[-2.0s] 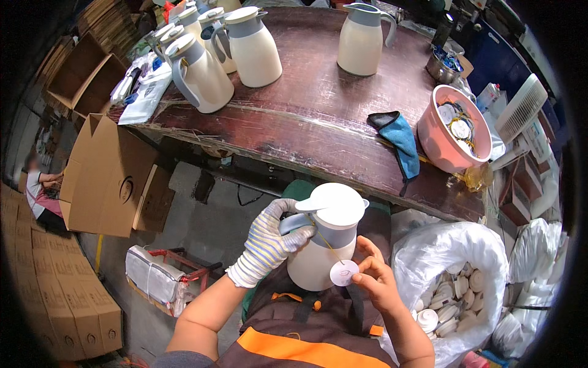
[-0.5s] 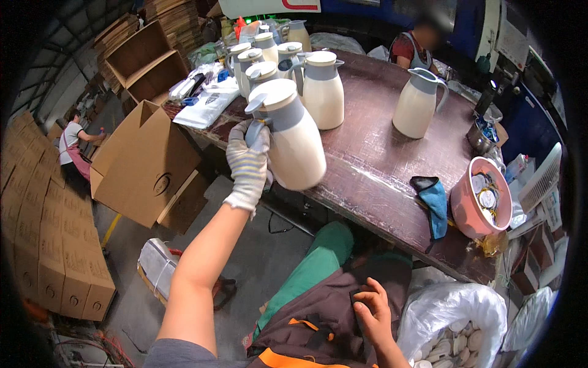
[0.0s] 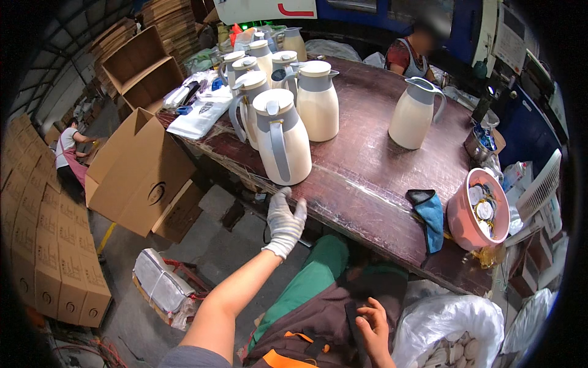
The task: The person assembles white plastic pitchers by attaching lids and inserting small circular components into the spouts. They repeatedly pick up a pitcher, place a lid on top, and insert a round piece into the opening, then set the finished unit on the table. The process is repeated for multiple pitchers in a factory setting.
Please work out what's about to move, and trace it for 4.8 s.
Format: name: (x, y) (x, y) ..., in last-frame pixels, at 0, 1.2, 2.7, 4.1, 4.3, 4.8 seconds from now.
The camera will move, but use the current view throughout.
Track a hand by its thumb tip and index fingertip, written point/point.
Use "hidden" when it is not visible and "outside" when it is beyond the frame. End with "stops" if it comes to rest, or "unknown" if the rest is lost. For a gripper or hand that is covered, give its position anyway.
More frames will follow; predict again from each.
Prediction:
white pitcher with gray handle: (413, 116) (406, 117) (352, 318) (350, 325) (353, 324) (339, 325)
white round pitcher lid: hidden hidden hidden (404, 312) (403, 309) (377, 329)
left hand: (302, 199)/(288, 189) (292, 166)/(286, 155) (366, 303)/(375, 291) (370, 323)/(386, 309) (369, 326)/(385, 306) (375, 288)/(381, 275)
right hand: (357, 321)/(359, 312) (420, 104)/(424, 81) (414, 354)/(419, 350) (405, 307)/(405, 292) (387, 320)/(405, 290) (362, 339)/(369, 312)

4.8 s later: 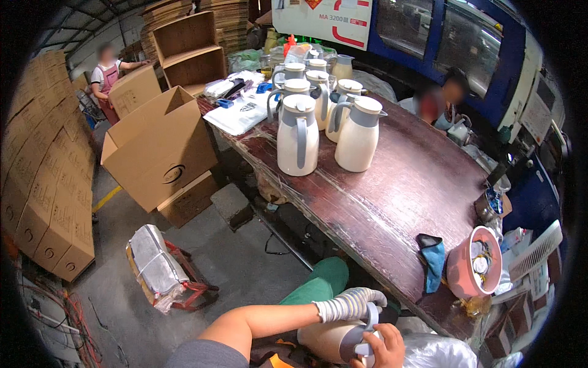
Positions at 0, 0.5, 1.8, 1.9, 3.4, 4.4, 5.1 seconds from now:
white pitcher with gray handle: (335, 340) (341, 337) (339, 335) (341, 335) (379, 298) (377, 304) (384, 305)
white round pitcher lid: (372, 348) (380, 347) (369, 332) (373, 330) (397, 280) (403, 282) (411, 285)
round tag with gold string: hidden hidden hidden hidden (482, 282) (390, 315) (377, 291)
left hand: (373, 314)/(380, 304) (351, 327)/(366, 320) (350, 313)/(355, 308) (349, 316)/(355, 311) (375, 318)/(375, 317) (371, 306)/(376, 300) (374, 288)/(376, 285)
right hand: (356, 355)/(370, 331) (365, 358)/(384, 326) (354, 344)/(367, 322) (358, 340)/(371, 319) (484, 277)/(486, 280) (399, 315)/(393, 318) (406, 322)/(403, 313)

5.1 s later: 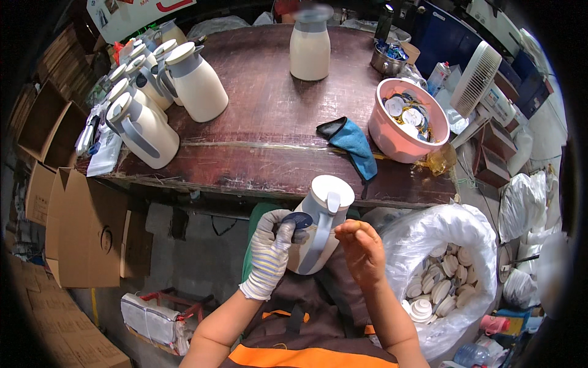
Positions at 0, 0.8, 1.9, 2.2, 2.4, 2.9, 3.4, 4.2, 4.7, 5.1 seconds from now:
white pitcher with gray handle: (317, 230) (313, 239) (300, 243) (300, 249) (301, 248) (295, 245) (296, 245) (245, 198) (199, 119) (170, 98)
white round pitcher lid: (333, 191) (327, 195) (307, 202) (309, 212) (310, 214) (297, 204) (293, 204) (210, 143) (175, 85) (150, 71)
round tag with gold string: (297, 222) (354, 229) (327, 265) (324, 279) (320, 276) (306, 279) hidden hidden hidden hidden
left hand: (291, 222)/(292, 216) (302, 230)/(294, 214) (291, 230)/(280, 211) (287, 236)/(281, 217) (291, 247)/(285, 223) (278, 228)/(269, 212) (277, 230)/(268, 215) (188, 185)/(183, 167) (173, 106)/(163, 104) (199, 153)/(191, 141)
right hand: (358, 233)/(347, 225) (363, 222)/(356, 225) (335, 268)/(343, 273) (328, 283)/(338, 284) (325, 281)/(333, 282) (307, 288)/(316, 284) (308, 271)/(312, 270) (335, 282)/(333, 274) (342, 281)/(338, 275) (344, 275)/(341, 273)

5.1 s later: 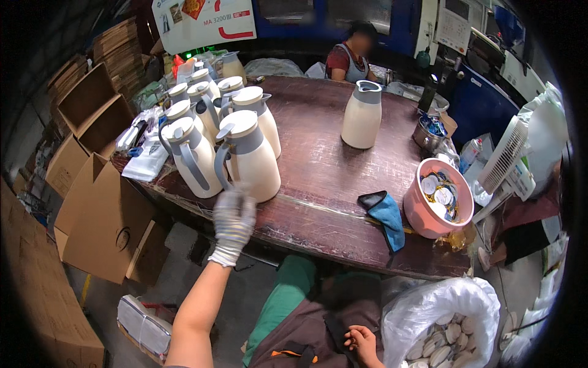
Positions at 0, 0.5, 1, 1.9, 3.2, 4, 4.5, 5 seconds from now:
white pitcher with gray handle: (362, 117) (362, 117) (362, 117) (362, 117) (358, 119) (354, 301) (331, 318) (339, 325)
left hand: (251, 199)/(246, 186) (264, 188)/(261, 177) (256, 171)/(250, 170) (257, 171)/(253, 172) (311, 175)/(309, 170) (323, 207)/(330, 205) (339, 312)/(338, 301) (342, 326)/(338, 317)
right hand: (354, 331)/(351, 328) (353, 328)/(347, 327) (352, 328)/(347, 328) (350, 323)/(347, 334) (360, 112)/(366, 87) (391, 304)/(407, 294) (436, 329)/(449, 320) (429, 334)/(448, 325)

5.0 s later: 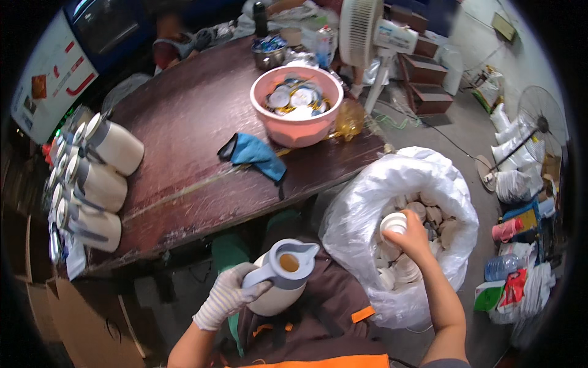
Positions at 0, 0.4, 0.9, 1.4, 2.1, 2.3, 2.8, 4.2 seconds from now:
white pitcher with gray handle: (280, 281) (278, 283) (270, 295) (275, 288) (270, 298) (268, 282) (261, 260) (261, 248)
white round pitcher lid: (394, 226) (295, 263) (271, 288) (281, 266) (272, 293) (282, 258) (243, 218) (247, 204)
round tag with gold string: hidden hidden hidden hidden hidden hidden (300, 98) (270, 254)
left hand: (270, 284)/(265, 277) (280, 298)/(279, 284) (259, 290)/(260, 271) (274, 264)/(266, 252) (262, 282)/(264, 265) (292, 313)/(297, 297) (264, 274)/(272, 267) (251, 253)/(252, 245)
right hand: (387, 234)/(403, 213) (302, 291)/(297, 250) (294, 306)/(262, 277) (285, 277)/(276, 242) (305, 331)/(268, 300) (282, 278)/(269, 238) (295, 99)/(299, 97) (260, 237)/(258, 238)

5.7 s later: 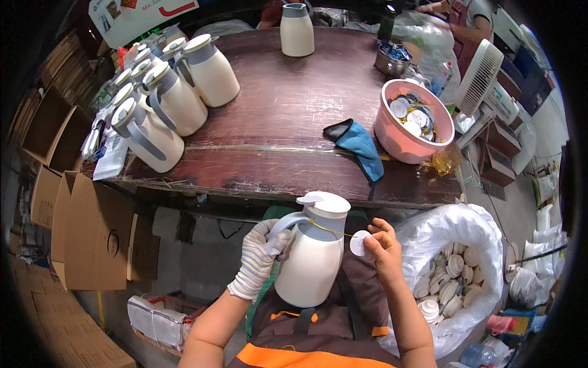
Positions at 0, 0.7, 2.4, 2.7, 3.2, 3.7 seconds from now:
white pitcher with gray handle: (311, 255) (244, 175) (200, 93) stops
white pitcher with gray handle: (297, 31) (297, 31) (297, 31) (297, 31) (302, 32) (307, 108)
white round pitcher lid: (326, 203) (215, 118) (175, 75) stops
round tag with gold string: (361, 243) (202, 172) hidden hidden hidden hidden
left hand: (288, 230)/(288, 226) (230, 201)/(227, 189) (260, 121)/(258, 109) (286, 55)/(287, 42) (293, 17)/(287, 13) (285, 76)/(281, 69)
right hand: (365, 241)/(365, 242) (350, 258)/(348, 254) (310, 157)/(310, 151) (307, 157)/(307, 153) (303, 161)/(300, 156) (369, 136)/(334, 131)

